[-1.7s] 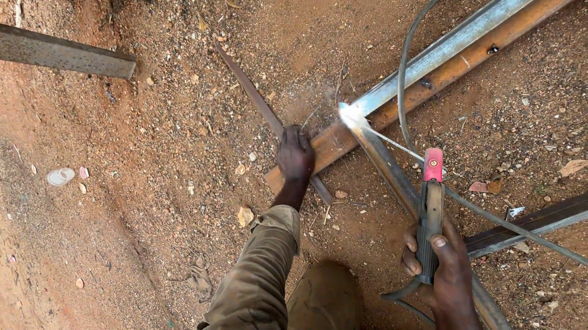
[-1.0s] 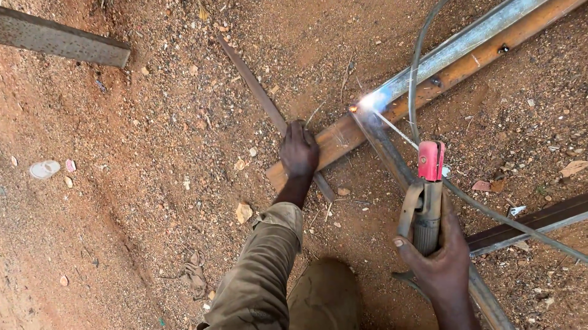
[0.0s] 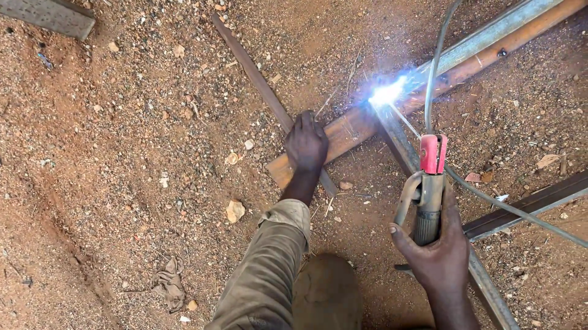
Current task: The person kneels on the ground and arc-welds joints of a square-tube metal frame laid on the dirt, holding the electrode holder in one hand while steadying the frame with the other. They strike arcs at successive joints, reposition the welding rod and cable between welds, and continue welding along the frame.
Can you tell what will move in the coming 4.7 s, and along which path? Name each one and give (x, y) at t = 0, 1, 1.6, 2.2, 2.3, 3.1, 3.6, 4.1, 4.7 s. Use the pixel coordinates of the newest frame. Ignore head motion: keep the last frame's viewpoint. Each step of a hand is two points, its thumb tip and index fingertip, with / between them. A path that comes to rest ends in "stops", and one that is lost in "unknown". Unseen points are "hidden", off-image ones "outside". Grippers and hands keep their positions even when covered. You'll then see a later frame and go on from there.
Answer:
electrode holder with red tip: (430, 191) (425, 188) (425, 188) (426, 188) (427, 188) (422, 185) (423, 187) (425, 188) (580, 158)
thin bent welding rod: (325, 104) (327, 101) (329, 101) (328, 102) (328, 102) (326, 100) (325, 101) (325, 101) (305, 109)
left hand: (315, 122)/(310, 114) (316, 121)/(310, 113) (318, 121)/(312, 113) (318, 121)/(312, 112) (318, 121)/(312, 112) (316, 120)/(311, 112) (315, 119)/(310, 110) (314, 118)/(306, 109) (299, 124)/(295, 118)
right hand: (393, 228)/(453, 189) (385, 226)/(449, 185) (388, 227)/(451, 187) (386, 227)/(451, 185) (387, 226)/(452, 186) (385, 225)/(448, 187) (385, 226)/(448, 185) (388, 226)/(450, 188) (524, 176)/outside

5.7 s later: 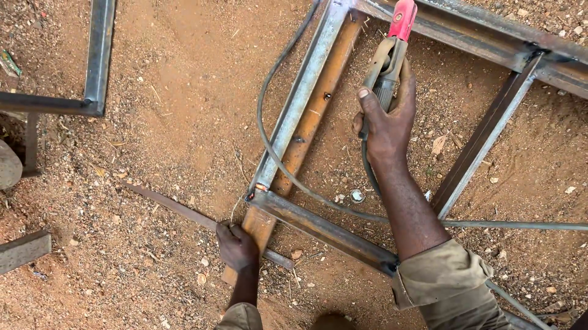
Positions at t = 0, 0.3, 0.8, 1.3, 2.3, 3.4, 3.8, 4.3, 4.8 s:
right hand: (361, 91)/(405, 58) (353, 96)/(403, 61) (358, 94)/(403, 59) (356, 94)/(401, 58) (358, 94)/(399, 62) (361, 93)/(398, 63) (356, 96)/(394, 62) (354, 98)/(394, 65) (357, 103)/(391, 69)

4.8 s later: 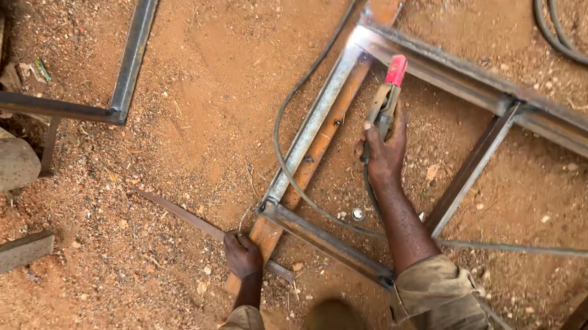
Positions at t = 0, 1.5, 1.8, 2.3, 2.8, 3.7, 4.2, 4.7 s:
thin bent welding rod: (243, 218) (315, 82) stops
left hand: (237, 235)/(237, 238) (303, 105)/(300, 100) (305, 104)/(307, 103) stops

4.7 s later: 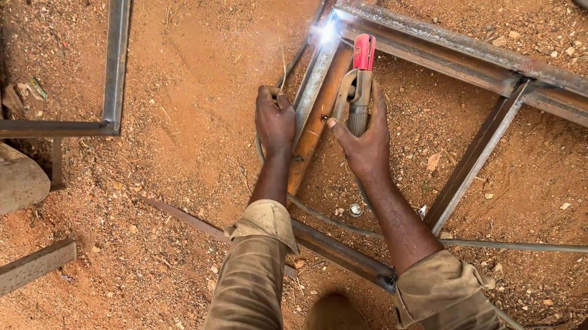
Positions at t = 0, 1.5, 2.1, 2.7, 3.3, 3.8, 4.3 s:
electrode holder with red tip: (360, 89) (356, 79) (362, 72) (357, 76) (355, 77) (360, 76) (353, 76)
right hand: (331, 122)/(377, 81) (331, 119)/(373, 68) (341, 120)/(384, 67) (336, 117)/(374, 67) (335, 118)/(373, 67) (336, 118)/(377, 68) (333, 118)/(368, 67)

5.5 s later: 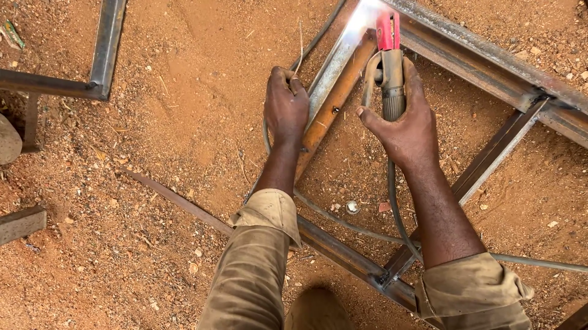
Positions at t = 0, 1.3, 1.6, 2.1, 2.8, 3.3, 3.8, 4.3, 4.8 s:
electrode holder with red tip: (391, 68) (392, 65) (391, 67) (404, 61) (388, 68) stops
right hand: (360, 114)/(411, 61) (360, 112)/(412, 56) (359, 112)/(411, 57) (372, 108)/(426, 58) (357, 114)/(410, 59) (363, 113)/(413, 58) stops

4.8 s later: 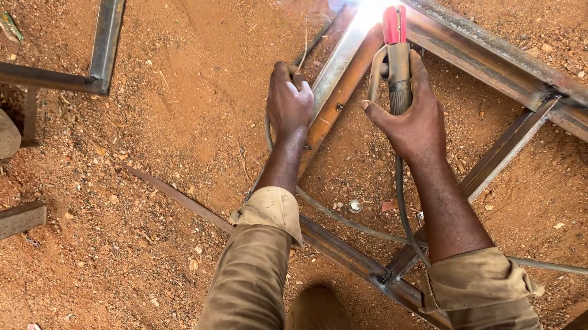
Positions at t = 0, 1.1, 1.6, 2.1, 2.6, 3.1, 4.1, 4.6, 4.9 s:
electrode holder with red tip: (398, 61) (409, 98) (425, 66) (413, 47) (412, 49) (413, 51) (410, 55) (403, 46) (402, 42)
thin bent welding rod: (306, 42) (306, 49) (306, 49) (309, 59) (309, 63) (307, 64) stops
left hand: (297, 75)/(295, 73) (294, 75)/(294, 75) (293, 80)/(289, 76) (294, 81)/(285, 70) (294, 84)/(290, 78) (291, 83)/(288, 80) (289, 85)/(286, 80) (290, 88)/(282, 77) (288, 85)/(287, 82)
right hand: (366, 108)/(419, 52) (464, 108)/(399, 79) (438, 109)/(452, 71) (445, 75)/(459, 38) (438, 75)/(445, 40) (435, 79)/(443, 41) (438, 83)/(453, 46) (424, 71)/(443, 34) (425, 64)/(447, 30)

